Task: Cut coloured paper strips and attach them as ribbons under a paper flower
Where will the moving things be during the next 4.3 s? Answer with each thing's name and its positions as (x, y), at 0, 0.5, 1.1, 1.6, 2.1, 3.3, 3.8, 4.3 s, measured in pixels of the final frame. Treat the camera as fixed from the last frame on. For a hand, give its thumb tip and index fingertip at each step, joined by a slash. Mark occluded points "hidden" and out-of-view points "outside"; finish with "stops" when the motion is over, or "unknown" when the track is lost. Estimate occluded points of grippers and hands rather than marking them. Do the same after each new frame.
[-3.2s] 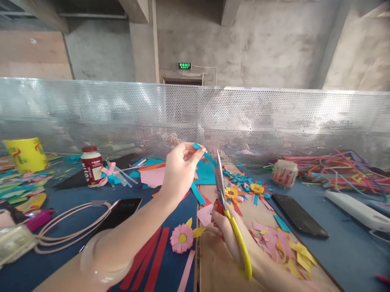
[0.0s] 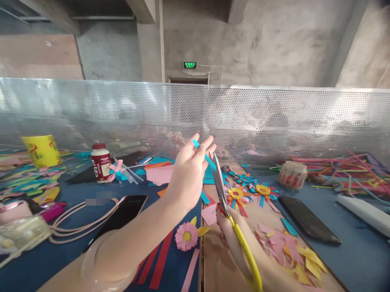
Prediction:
scissors with yellow and red handles: hidden hidden (227, 212) (226, 211) (226, 211) (220, 202) (209, 198) (209, 197)
narrow blue paper strip: (207, 157) (207, 157) (207, 157) (207, 157) (207, 156) (189, 193) (187, 186) (194, 239)
left hand: (207, 147)/(199, 133) (207, 147)/(199, 131) (208, 148)/(200, 132) (208, 147)/(199, 132) (209, 147)/(200, 132) (192, 165)/(203, 173) (185, 182)/(182, 181) (185, 222)/(193, 211)

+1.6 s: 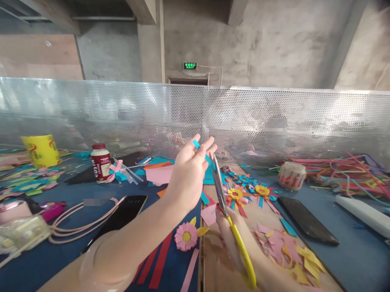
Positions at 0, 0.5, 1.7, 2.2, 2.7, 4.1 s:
scissors with yellow and red handles: (225, 212) (225, 211) (220, 202) (209, 199) stops
narrow blue paper strip: (207, 157) (207, 157) (189, 193) (186, 186) (194, 239) (190, 268)
left hand: (208, 147)/(199, 133) (208, 148)/(200, 133) (192, 166)/(203, 173) (185, 182)/(182, 181) (184, 222)/(193, 212) (172, 284)/(193, 274)
right hand: (217, 212)/(214, 222) (214, 211)/(214, 207) (219, 203)/(229, 209) (202, 188)/(206, 199) (203, 220)/(209, 227) (204, 246)/(205, 251)

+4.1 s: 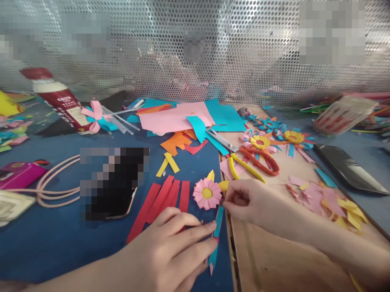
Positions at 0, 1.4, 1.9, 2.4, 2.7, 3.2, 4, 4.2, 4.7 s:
left hand: (199, 258)/(226, 248) (195, 260)/(217, 246) (199, 257)/(218, 247) (200, 261)/(219, 248) (195, 256)/(215, 250) (199, 265)/(217, 256) (199, 269)/(219, 263) stops
right hand: (228, 205)/(230, 209) (226, 203)/(231, 208) (238, 200)/(240, 211) (239, 227)/(239, 235) (238, 222)/(240, 228) (227, 201)/(225, 203) (226, 210)/(230, 211) (231, 205)/(227, 203) (226, 205)/(227, 207)

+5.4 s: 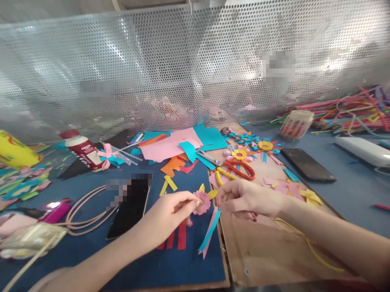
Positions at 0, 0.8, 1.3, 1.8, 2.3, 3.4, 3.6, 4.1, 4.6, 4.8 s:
scissors with yellow and red handles: (222, 166) (222, 166) (221, 166) (226, 161) (221, 112) (209, 167) (200, 172) stops
narrow blue paper strip: (209, 230) (215, 210) (210, 201) (206, 195) (195, 173) (185, 182) (185, 183) (189, 177) (173, 258) (187, 246)
pink paper strip with notched end: (209, 238) (209, 238) (209, 238) (209, 238) (209, 238) (209, 238) (206, 236) (211, 243) (154, 163) (134, 173)
left hand: (199, 205)/(203, 213) (225, 198)/(219, 197) (211, 186)/(203, 187) (204, 180)/(199, 180) (188, 164)/(185, 165) (188, 173)/(194, 163) (189, 172)/(194, 163) (189, 177)/(195, 168) (168, 263)/(195, 251) (171, 260)/(200, 245)
right hand: (220, 209)/(220, 210) (240, 161)/(238, 161) (226, 176)/(226, 165) (232, 170)/(230, 155) (225, 130)/(231, 101) (220, 190)/(214, 192) (220, 224)/(219, 225) (226, 217)/(213, 212) (162, 155)/(150, 153) (145, 163)/(130, 167)

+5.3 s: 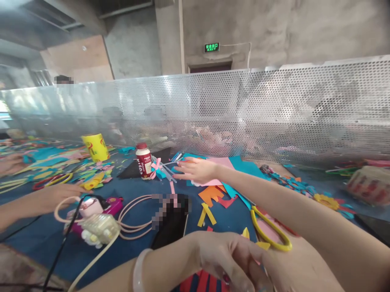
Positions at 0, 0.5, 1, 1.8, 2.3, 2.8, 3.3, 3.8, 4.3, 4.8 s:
scissors with yellow and red handles: (261, 217) (261, 217) (261, 217) (269, 211) (275, 211) (303, 206) (363, 174) hidden (374, 210) (373, 221)
large pink paper sheet: (212, 169) (212, 169) (212, 169) (212, 169) (208, 156) (204, 143) (199, 130) (206, 120) (223, 112) (236, 123)
left hand: outside (240, 205)/(240, 202) (228, 189)/(224, 190) (220, 211)/(213, 213) unknown
right hand: (192, 177)/(175, 178) (219, 179)/(217, 170) (233, 173)/(229, 171) (254, 206)/(258, 212) (264, 216)/(268, 213) (278, 207)/(282, 202) (307, 185)/(303, 188) (341, 186)/(331, 196) (284, 207)/(290, 212) (285, 212)/(291, 213)

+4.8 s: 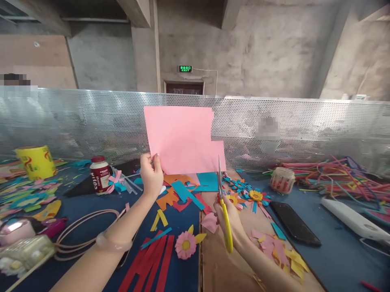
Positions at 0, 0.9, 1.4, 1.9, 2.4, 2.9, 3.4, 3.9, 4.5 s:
right hand: (216, 207)/(220, 208) (213, 198)/(212, 201) (213, 199)/(213, 200) (213, 200)/(213, 200) (214, 200)/(213, 201) (217, 202)/(219, 209) (211, 202)/(215, 205) (217, 201)/(219, 206) (219, 201)/(221, 208)

